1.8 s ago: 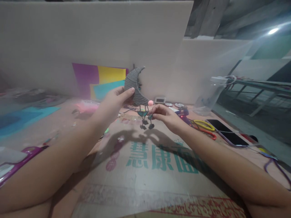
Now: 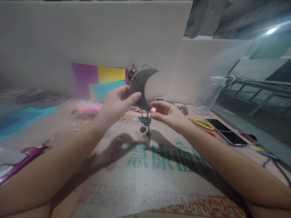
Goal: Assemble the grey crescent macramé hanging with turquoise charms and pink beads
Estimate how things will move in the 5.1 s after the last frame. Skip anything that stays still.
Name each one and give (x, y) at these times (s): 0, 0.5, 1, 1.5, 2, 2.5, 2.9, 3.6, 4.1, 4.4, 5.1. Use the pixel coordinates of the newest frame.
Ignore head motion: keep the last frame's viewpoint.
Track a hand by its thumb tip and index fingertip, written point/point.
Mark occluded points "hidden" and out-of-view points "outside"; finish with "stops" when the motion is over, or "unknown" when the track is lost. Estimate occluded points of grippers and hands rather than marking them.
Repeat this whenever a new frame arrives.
grey crescent hanging with large pink bead: (140, 99) (142, 101) (141, 101) (141, 100) (142, 102) (154, 122) (153, 137) (156, 139) stops
left hand: (142, 93)/(139, 95) (143, 95)/(142, 96) (143, 95)/(141, 95) (142, 95)/(140, 96) (143, 95)/(142, 98) (154, 115)/(153, 118) (150, 129)/(147, 121) (161, 141)/(163, 138) (160, 142)/(162, 138) (161, 142)/(160, 139) (106, 118)/(111, 119)
right hand: (148, 115)/(148, 106) (150, 116)/(149, 108) (151, 114)/(149, 106) (160, 104)/(152, 102) (152, 113)/(150, 112) (174, 93)/(163, 100) (172, 111)/(169, 116) (166, 133)/(163, 132) (166, 133)/(163, 133) (165, 137)/(161, 139) (168, 137)/(164, 127)

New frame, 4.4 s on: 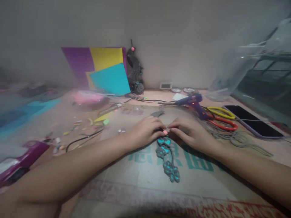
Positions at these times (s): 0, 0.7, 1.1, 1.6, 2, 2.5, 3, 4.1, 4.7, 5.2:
grey crescent hanging with small magenta bead: (135, 69) (135, 69) (135, 69) (135, 69) (135, 69) (135, 69) (135, 69) (136, 16) (143, 61) (121, 100)
left hand: (167, 135)/(166, 131) (104, 109)/(111, 109) (101, 128)/(108, 121) (102, 114)/(103, 113) (117, 110)/(116, 107) (115, 103)/(117, 105) (132, 73)/(129, 71) (135, 1)/(131, 14) (158, 53)/(147, 66) (132, 95)/(135, 98)
right hand: (171, 129)/(167, 131) (175, 128)/(171, 116) (184, 131)/(179, 118) (183, 132)/(178, 120) (183, 132)/(178, 121) (183, 132)/(177, 120) (182, 132)/(177, 121) (183, 132)/(177, 123) (167, 89)/(155, 99) (131, 121)/(140, 124)

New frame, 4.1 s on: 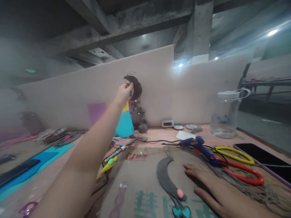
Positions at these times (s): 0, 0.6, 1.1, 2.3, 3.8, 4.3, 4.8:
grey crescent hanging with small magenta bead: (136, 90) (135, 138) (123, 156) (146, 188) (143, 183) (147, 184) (146, 183)
blue hot glue gun: (196, 144) (196, 144) (196, 144) (195, 144) (166, 151) (151, 156) (163, 149)
small orange-pink bead: hidden hidden hidden (141, 181) (139, 176) hidden hidden
left hand: (135, 83)/(133, 88) (142, 135)/(139, 135) (133, 148)/(136, 148) (141, 182)/(142, 182) (138, 174)/(138, 176) (135, 178)/(134, 182) unknown
right hand: (194, 187)/(185, 171) (154, 155)/(149, 158) (128, 184)/(138, 186) (206, 148)/(207, 140) (160, 158)/(164, 163) (148, 165)/(150, 166) (158, 155)/(163, 164)

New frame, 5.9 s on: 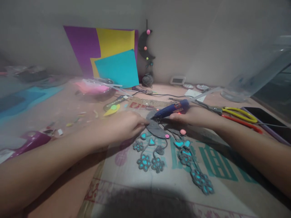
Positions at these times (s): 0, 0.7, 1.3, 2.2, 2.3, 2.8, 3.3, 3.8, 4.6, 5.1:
blue hot glue gun: (175, 109) (175, 109) (190, 93) (196, 97) (196, 97) (195, 97) (195, 97) (201, 92) (198, 88) (193, 88)
small orange-pink bead: hidden hidden (144, 115) (154, 119) (154, 120) (154, 120) (155, 120) (151, 120) stops
left hand: (143, 127)/(149, 128) (143, 127)/(150, 128) (147, 117)/(145, 117) (151, 120)/(151, 120) (151, 120)/(152, 121) (152, 121)/(150, 122) (152, 120)/(151, 122) (146, 107)/(147, 106) (149, 101)/(148, 104) (149, 105)/(150, 107)
right hand: (169, 117)/(171, 117) (169, 118)/(172, 120) (182, 94)/(180, 105) (188, 97)/(184, 108) (188, 97)/(184, 108) (189, 98)/(183, 108) (187, 97)/(183, 109) (191, 93)/(186, 103) (198, 92)/(198, 96) (192, 91)/(194, 93)

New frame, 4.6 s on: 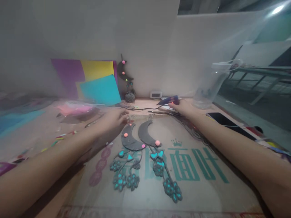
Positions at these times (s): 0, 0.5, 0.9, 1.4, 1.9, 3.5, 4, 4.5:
grey crescent hanging with small magenta bead: (130, 142) (130, 142) (130, 142) (124, 142) (114, 133) (114, 70) (113, 69) (116, 74)
left hand: (127, 117)/(128, 119) (129, 120)/(131, 121) (128, 118)/(128, 119) (130, 106)/(130, 104) (125, 93)/(130, 91) (127, 77)/(127, 76) (124, 78)/(126, 78) (120, 77)/(121, 78)
right hand: (170, 104)/(171, 107) (167, 103)/(170, 104) (179, 112)/(182, 112) (173, 107)/(171, 108) (128, 113)/(128, 107) (123, 52)/(126, 55) unknown

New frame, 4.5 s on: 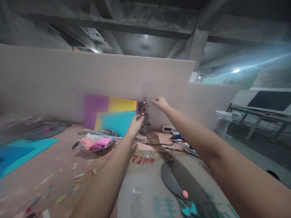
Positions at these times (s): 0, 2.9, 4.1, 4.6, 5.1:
small bag of yellow-green clay: hidden hidden (159, 147) (177, 150) (199, 168)
left hand: (144, 115)/(142, 114) (99, 140)/(96, 136) (154, 139)/(152, 131) (178, 144)/(174, 135) (190, 159)/(186, 148)
right hand: (151, 101)/(152, 100) (190, 180)/(185, 178) (209, 179)/(199, 177) unknown

